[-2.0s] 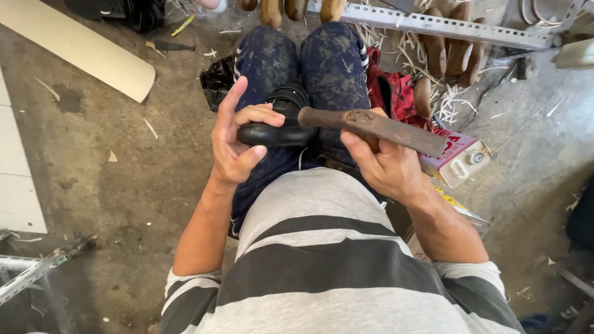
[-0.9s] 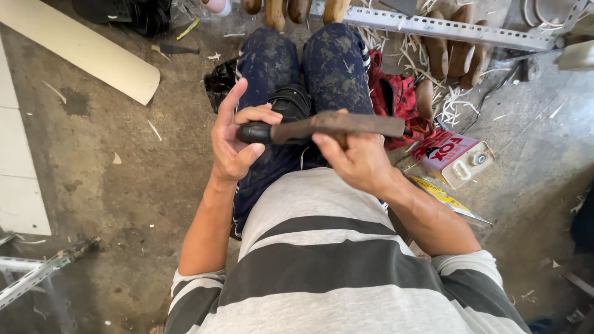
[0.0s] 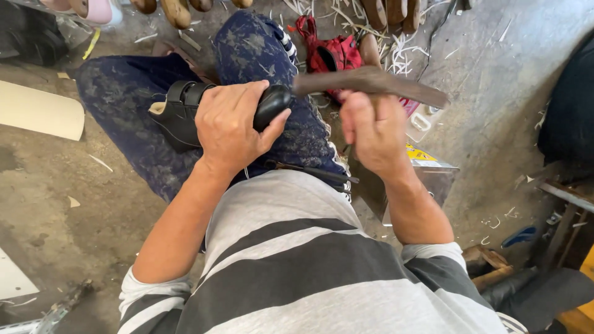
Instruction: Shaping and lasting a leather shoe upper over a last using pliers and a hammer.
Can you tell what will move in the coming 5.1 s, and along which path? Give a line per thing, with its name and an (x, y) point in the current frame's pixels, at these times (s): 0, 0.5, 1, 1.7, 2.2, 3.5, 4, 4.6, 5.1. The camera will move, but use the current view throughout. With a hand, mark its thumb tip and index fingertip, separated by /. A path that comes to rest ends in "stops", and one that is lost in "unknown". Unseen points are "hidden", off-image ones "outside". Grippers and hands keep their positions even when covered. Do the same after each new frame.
black leather shoe on a last: (209, 113) (204, 112) (212, 104) (225, 107) (225, 114) (224, 114) (194, 109) (241, 130) (161, 69)
cobbler's hammer with wooden handle: (369, 83) (354, 103) (388, 39) outside stops
dark metal lasting pincers: (311, 173) (311, 173) (311, 173) (311, 173) (330, 154) (250, 57) (265, 169) (299, 190) (215, 99)
left hand: (292, 109)/(267, 84) (286, 104)/(266, 83) (257, 115)/(237, 80) (243, 124)/(200, 94) (182, 80)/(185, 73) (221, 97)/(185, 77) (221, 129)/(148, 69) (250, 146)/(217, 102) (188, 81)/(124, 36)
right hand: (362, 88)/(349, 97) (335, 111)/(329, 113) (340, 37)/(353, 35) (336, 42)/(339, 34) (344, 138)/(334, 136) (261, 82)/(255, 69) (278, 179)/(268, 160) (313, 203)/(309, 191) (234, 107)/(226, 104)

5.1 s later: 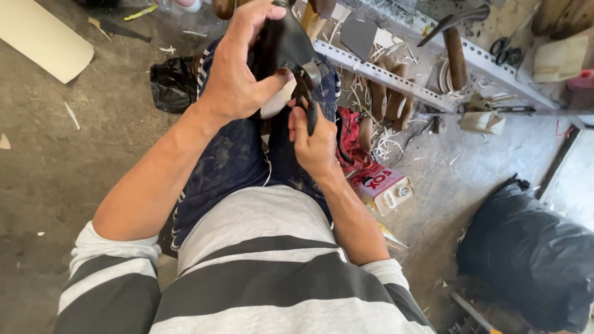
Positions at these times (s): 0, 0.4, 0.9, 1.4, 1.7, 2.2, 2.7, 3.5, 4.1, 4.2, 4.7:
black leather shoe on a last: (280, 51) (292, 58) (278, 124) (308, 94) (275, 118) (281, 124) (290, 143) (299, 76) (298, 48) stops
dark metal lasting pincers: (307, 93) (320, 153) (358, 163) (361, 152) (340, 104) (332, 79) (344, 127) (320, 142) (319, 97) (318, 87) (320, 117)
left hand: (288, 71)/(279, 15) (301, 79)/(287, 12) (300, 148)/(303, 119) (293, 120)/(295, 67) (275, 114)/(256, 94) (283, 106)/(262, 74) (296, 168)/(270, 117) (302, 101)/(292, 23) (305, 73)/outside (308, 62)/outside (315, 90)/outside
right hand: (300, 109)/(290, 105) (322, 171)/(302, 159) (347, 168)/(340, 162) (343, 163)/(346, 152) (308, 127)/(329, 105) (309, 97)/(318, 83) (328, 141)/(327, 127) (316, 166)/(307, 140) (313, 116)/(303, 109) (312, 105)/(303, 98) (315, 124)/(306, 117)

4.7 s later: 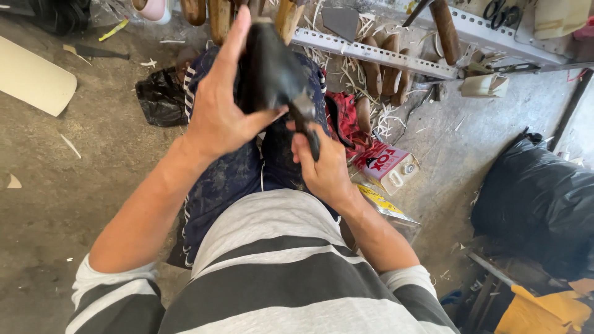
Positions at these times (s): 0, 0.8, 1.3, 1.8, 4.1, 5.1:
black leather shoe on a last: (269, 70) (260, 157) (285, 115) (248, 142) (335, 8) (293, 138)
dark metal lasting pincers: (306, 122) (316, 167) (321, 190) stops
left hand: (293, 109)/(242, 20) (246, 91)/(243, 81) (298, 127)/(285, 73) (211, 186)/(196, 154) (345, 14)/outside (298, 215)/(285, 188)
right hand: (300, 137)/(291, 129) (313, 203)/(316, 188) (376, 8)/outside outside (354, 113)/(345, 110) (339, 138)/(333, 132)

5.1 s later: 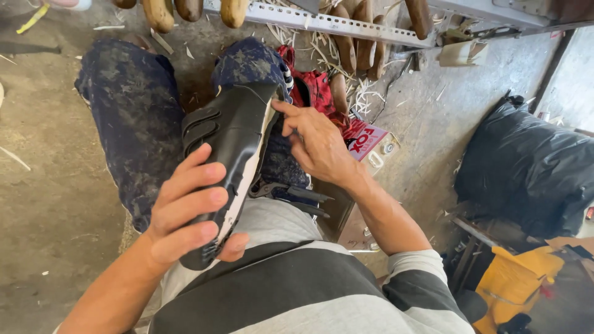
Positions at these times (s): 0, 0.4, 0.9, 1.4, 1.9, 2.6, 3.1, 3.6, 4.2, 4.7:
black leather shoe on a last: (227, 162) (238, 167) (232, 174) (239, 174) (234, 180) (210, 162) (206, 183) outside (193, 223) (196, 222)
dark metal lasting pincers: (292, 196) (292, 196) (292, 196) (292, 196) (292, 196) (277, 193) (304, 175) (297, 166) (287, 154) (288, 148)
left hand: (245, 246)/(216, 229) (259, 253)/(235, 249) (252, 241)/(221, 250) (255, 259)/(211, 232) (244, 251)/(196, 222) (204, 184)/(181, 143) (227, 170)/(193, 100) outside/(158, 295) (228, 243)/(137, 236) (233, 244)/(157, 244)
right hand: (299, 139)/(290, 135) (296, 149)/(291, 147) (274, 212)/(275, 210) (252, 248)/(248, 199) (254, 148)/(286, 108) (286, 190)/(296, 186) (311, 171)/(286, 163) (291, 133)/(285, 138) (280, 155)/(271, 155) (281, 155)/(272, 154)

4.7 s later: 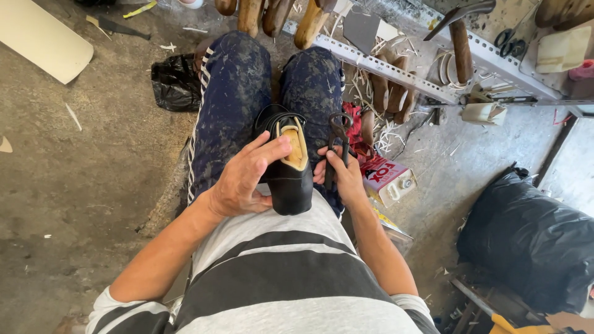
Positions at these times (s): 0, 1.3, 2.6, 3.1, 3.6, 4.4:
black leather shoe on a last: (286, 162) (279, 174) (290, 182) (295, 179) (294, 177) (294, 172)
dark metal lasting pincers: (337, 147) (327, 180) stops
left hand: (298, 198)/(267, 160) (287, 199)/(284, 150) (300, 194)/(308, 156) (305, 189)/(316, 151) (308, 186)/(316, 146) (310, 183)/(318, 141)
right hand: (329, 151)/(319, 152) (352, 234)/(336, 228) (304, 183)/(304, 158) (305, 174)/(312, 153) (308, 169)/(313, 148) (309, 167)/(316, 145)

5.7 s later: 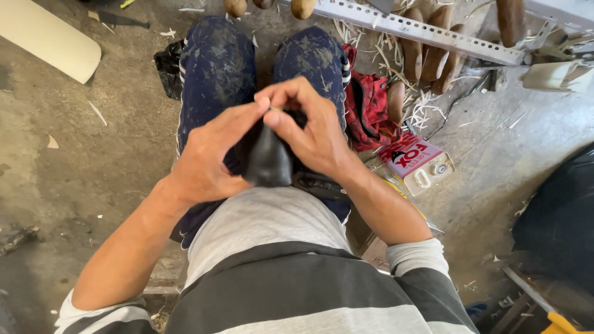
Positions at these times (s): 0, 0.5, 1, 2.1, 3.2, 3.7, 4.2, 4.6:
black leather shoe on a last: (269, 153) (253, 94) (253, 94) (253, 94) (249, 91) (264, 162) (264, 177) (265, 159)
dark metal lasting pincers: (320, 186) (320, 186) (320, 186) (320, 186) (320, 186) (328, 185) (335, 181) (329, 174)
left hand: (276, 173)/(266, 106) (181, 74)/(171, 10) outside outside (234, 113)/(216, 40) (268, 185)/(212, 125) (269, 194)/(240, 159) (261, 181)/(251, 124)

